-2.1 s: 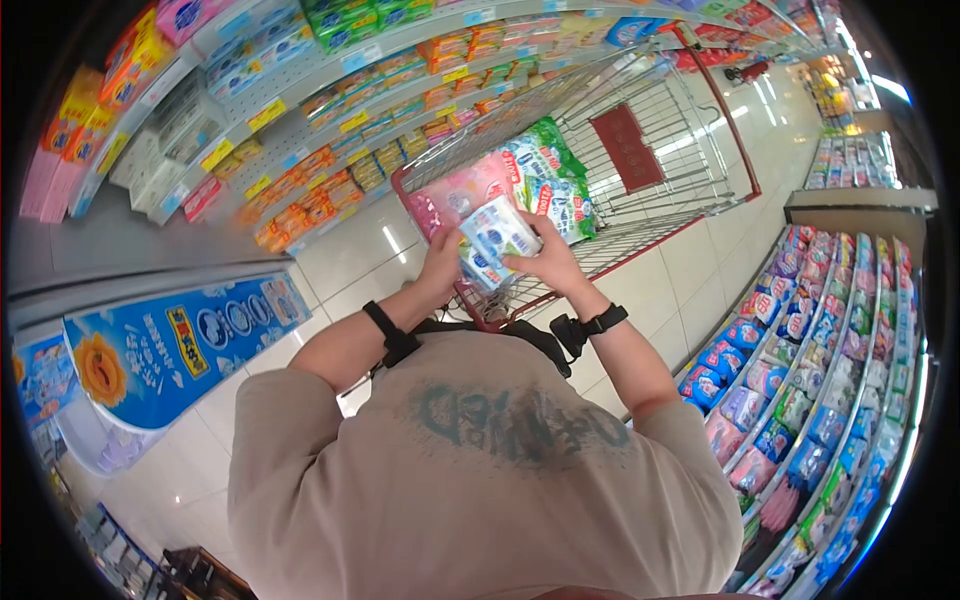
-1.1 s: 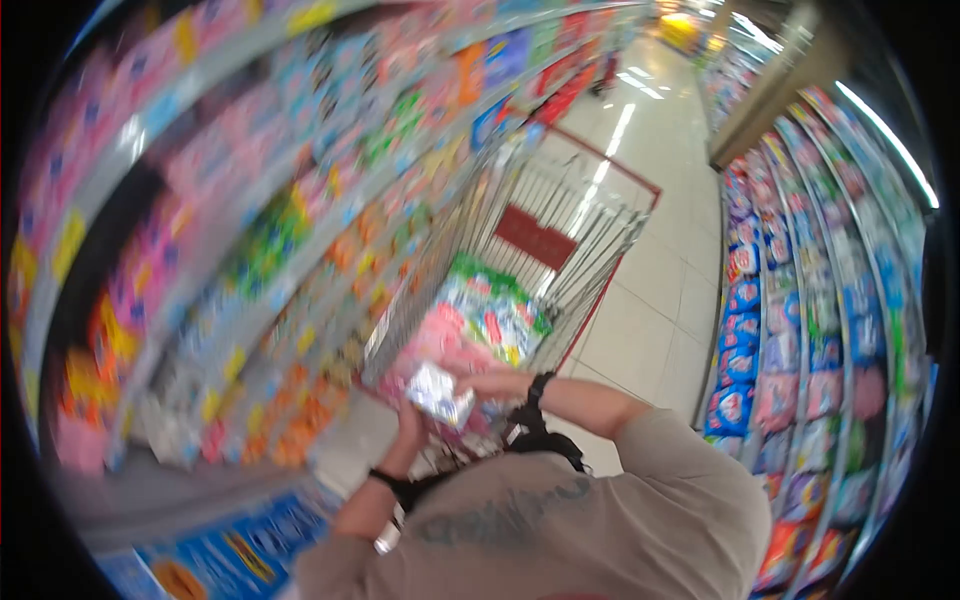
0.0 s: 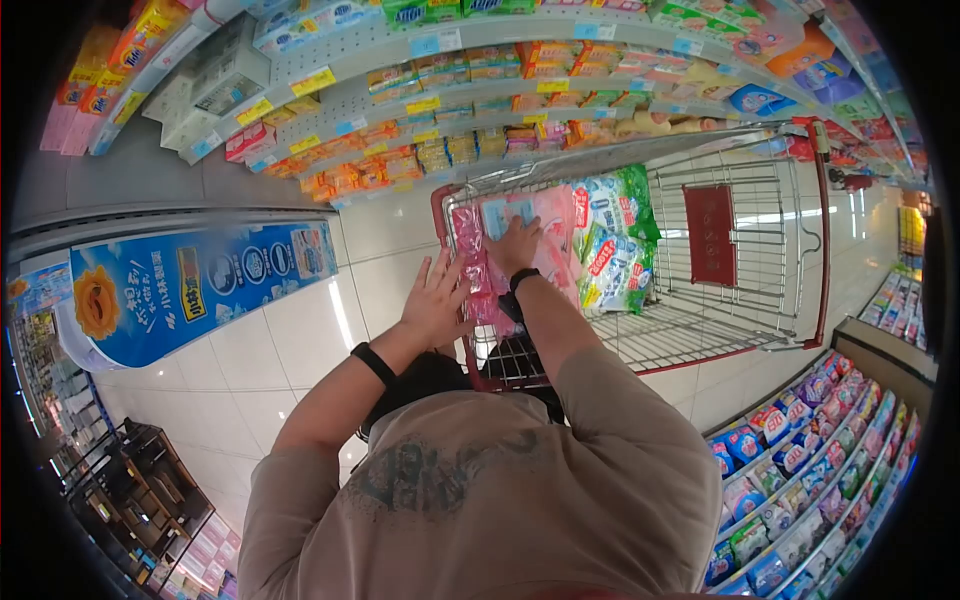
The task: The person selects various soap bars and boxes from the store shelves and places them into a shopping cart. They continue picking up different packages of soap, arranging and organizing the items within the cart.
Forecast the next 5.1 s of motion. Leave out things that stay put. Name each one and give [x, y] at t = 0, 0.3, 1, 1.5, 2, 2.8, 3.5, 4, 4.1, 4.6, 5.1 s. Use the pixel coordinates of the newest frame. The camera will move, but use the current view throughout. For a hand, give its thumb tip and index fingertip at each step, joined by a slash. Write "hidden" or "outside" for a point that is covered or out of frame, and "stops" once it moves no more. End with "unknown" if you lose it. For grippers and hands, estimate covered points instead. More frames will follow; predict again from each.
red-trimmed wire shopping cart: [630, 252] [630, 252] [630, 252] [630, 252] [630, 252] [571, 266] [586, 266] [611, 253] [614, 256] [627, 250] [633, 252]
blue and white soap packs: hidden hidden [308, 9] [308, 9] outside outside outside outside outside [294, 28] [440, 279]
left hand: [473, 324]/[468, 280] [473, 327]/[469, 279] [334, 93]/[310, 48] [342, 35]/outside outside outside outside outside outside [294, 55]/[297, 12] [442, 277]/[432, 228]
right hand: [485, 238]/[522, 214] [513, 225]/[538, 220] [630, 284]/[632, 288] [636, 351]/[644, 355] [595, 333]/[615, 336] [601, 336]/[613, 339] [606, 342]/[609, 342] [606, 342]/[606, 343] [605, 342]/[605, 343] [602, 337]/[603, 340] [545, 358]/[584, 321]

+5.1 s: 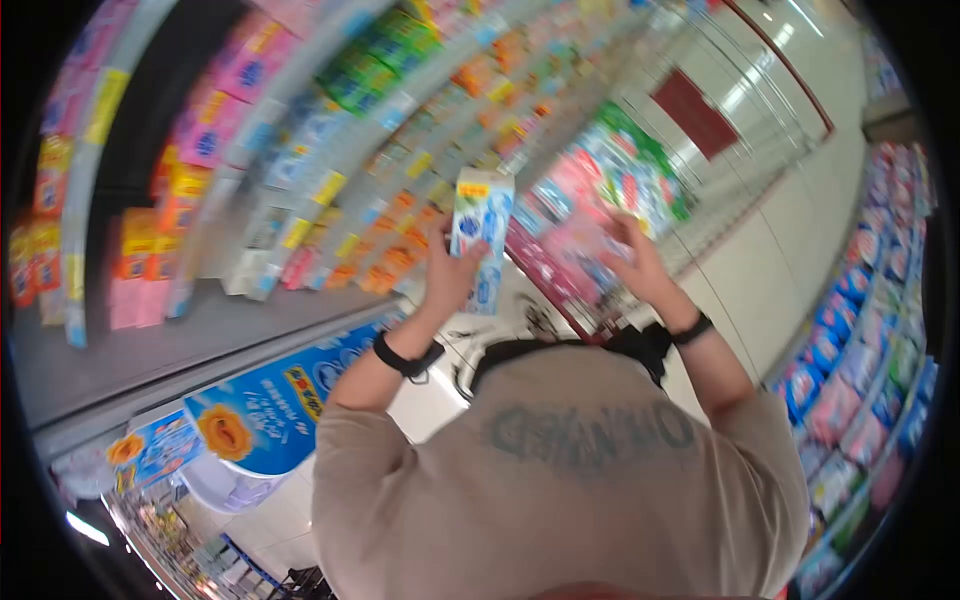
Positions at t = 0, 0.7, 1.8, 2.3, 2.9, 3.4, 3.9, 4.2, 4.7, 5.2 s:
red-trimmed wire shopping cart: [648, 172] [648, 172] [648, 172] [648, 172] [648, 172] [648, 172] [648, 172] [648, 172] [648, 172] [638, 152]
blue and white soap packs: [542, 210] [542, 210] [542, 210] [542, 210] [542, 210] [520, 193] [517, 196] stops
blue and white soap packs: [480, 237] [486, 290] [544, 235] [547, 227] [547, 222] [542, 215] [542, 215] [545, 221] [549, 230] [549, 230]
left hand: [484, 242]/[457, 216] [464, 247]/[469, 251] [507, 221]/[504, 221] [541, 243]/[510, 235] [537, 242]/[514, 240] [539, 241]/[516, 241] [538, 240]/[518, 238] [539, 241]/[517, 239] [540, 247]/[513, 240] [535, 258]/[508, 239]
right hand: [601, 258]/[609, 212] [556, 224]/[572, 192] [543, 249]/[548, 210] [549, 225]/[566, 204] [545, 222]/[560, 208] [530, 199]/[547, 181] [524, 203]/[538, 180] [531, 191]/[552, 178] [608, 166]/[623, 174] [676, 237]/[687, 230]

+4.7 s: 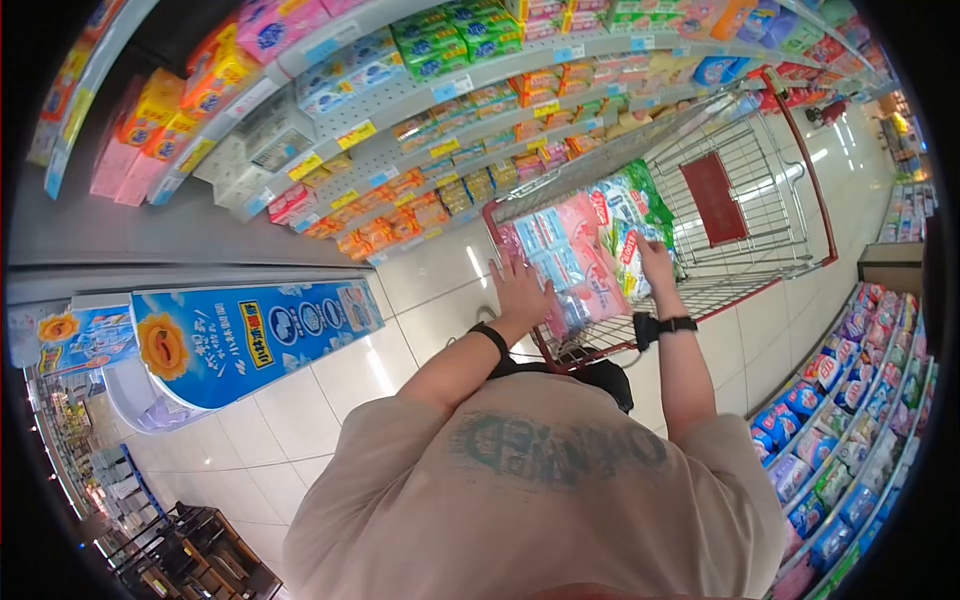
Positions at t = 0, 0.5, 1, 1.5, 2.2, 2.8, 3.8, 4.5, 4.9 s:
green soap packs: [430, 39] [430, 39] [430, 39] [430, 39] [442, 39] [456, 35] [608, 270] [571, 325] [581, 306]
left hand: [550, 283]/[526, 267] [541, 292]/[522, 265] [551, 330]/[529, 298] [498, 200]/[471, 169] [490, 59]/[474, 19] [480, 60]/[471, 34] [610, 298]/[594, 269] [563, 292]/[527, 295] [575, 293]/[541, 291]
right hand: [637, 234]/[644, 246] [673, 318]/[683, 316] [673, 333]/[680, 321] [670, 326]/[678, 319] [682, 359]/[683, 363] [669, 355]/[669, 360] [626, 282]/[625, 235] [595, 310]/[600, 282] [588, 319]/[596, 293]

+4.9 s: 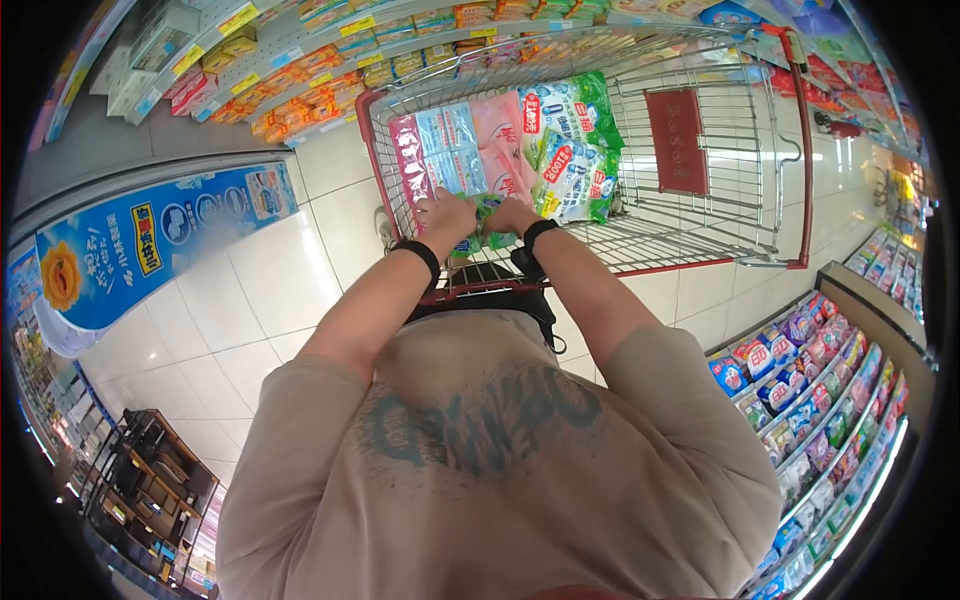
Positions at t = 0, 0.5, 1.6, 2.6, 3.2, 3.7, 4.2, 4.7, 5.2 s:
red-trimmed wire shopping cart: [588, 154] [588, 154] [588, 154] [588, 151] [539, 146] [491, 144] [491, 152] [497, 145] [497, 136]
green soap packs: [480, 222] [475, 218] [371, 221] stops
left hand: [471, 206]/[433, 197] [468, 214]/[441, 204] [438, 193]/[422, 175] [373, 228]/[372, 197] [306, 225]/[310, 194] [271, 231]/[278, 194] [293, 251]/[278, 206] [307, 246]/[280, 213] [302, 237]/[279, 216]
right hand: [485, 239]/[505, 209] [474, 247]/[505, 212] [518, 153]/[533, 158] [572, 275]/[592, 273] [598, 231]/[601, 245] [437, 278]/[452, 291] outside outside outside

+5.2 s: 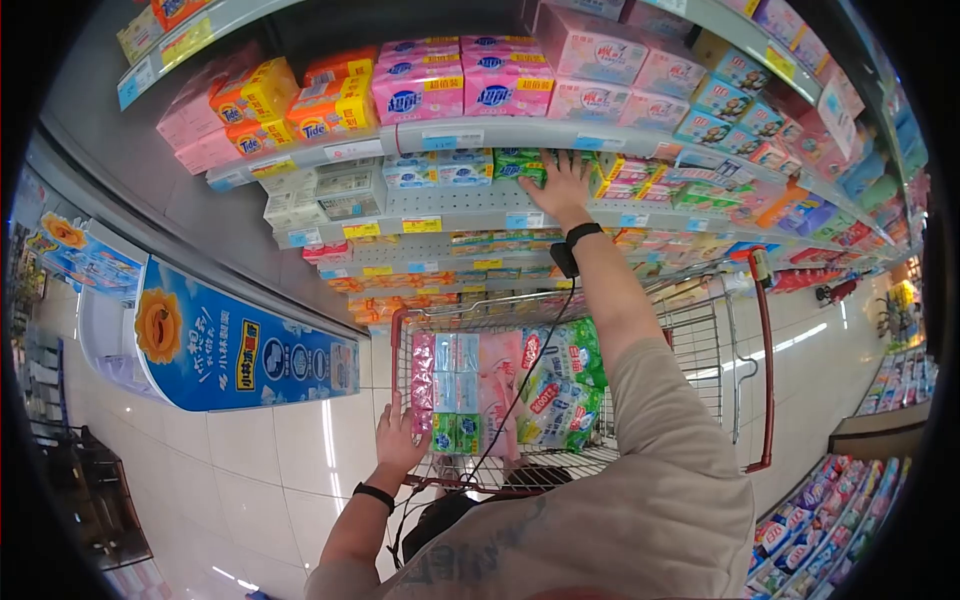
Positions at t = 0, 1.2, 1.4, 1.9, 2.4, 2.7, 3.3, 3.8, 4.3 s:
red-trimmed wire shopping cart: [582, 382] [579, 388] [579, 388] [579, 388] [579, 388] [579, 388] [579, 388] [579, 388] [601, 390]
green soap packs: [552, 162] [558, 172] [558, 177] [553, 205] [516, 356] [503, 351] [501, 357] [502, 360] [599, 372]
left hand: [426, 434]/[409, 410] [429, 433]/[415, 410] [432, 432]/[416, 410] [430, 434]/[415, 412] [428, 433]/[415, 413] [432, 434]/[418, 413] [439, 435]/[426, 416] [438, 438]/[427, 418] [441, 444]/[422, 410]
right hand: [523, 180]/[542, 146] [528, 186]/[544, 147] [527, 187]/[539, 145] [535, 238]/[574, 202] [506, 354]/[534, 348] [489, 344]/[518, 346] [515, 348]/[522, 364] [502, 380]/[519, 365] [580, 377]/[589, 382]

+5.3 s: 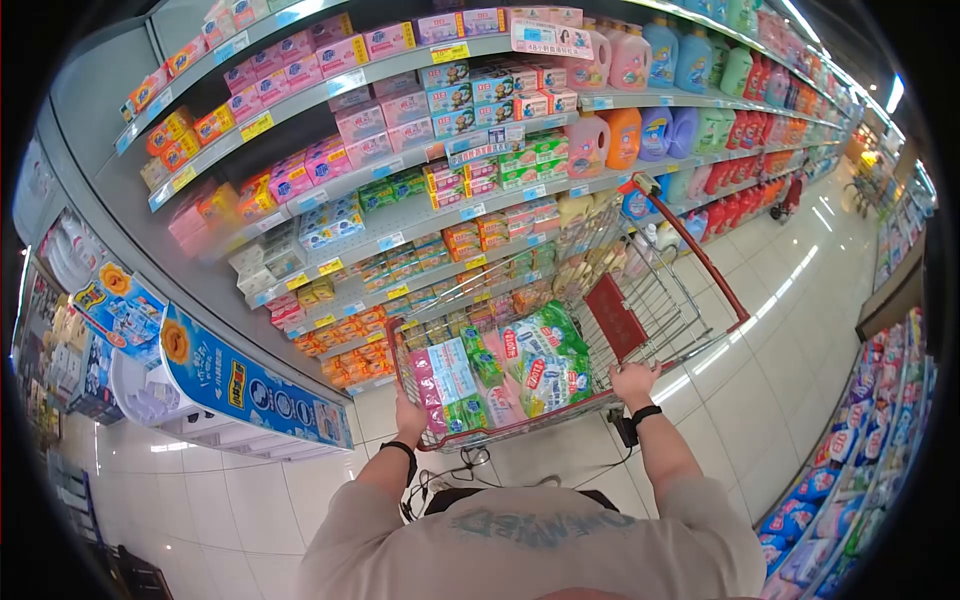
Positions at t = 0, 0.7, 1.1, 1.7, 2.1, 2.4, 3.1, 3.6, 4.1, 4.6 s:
red-trimmed wire shopping cart: [562, 337] [588, 324] [591, 325] [592, 337] [579, 350] [573, 352] [581, 355] stops
left hand: [420, 404]/[392, 381] [455, 376]/[432, 363] [365, 166]/[343, 155] [333, 93]/[327, 88] [329, 90]/[331, 84] [354, 93]/[353, 85] [342, 92]/[344, 84] [330, 96]/[335, 86] [328, 99]/[327, 90] [313, 110]/[310, 106]
right hand: [614, 367]/[624, 372] [650, 339]/[664, 344] [654, 338]/[668, 343] stops

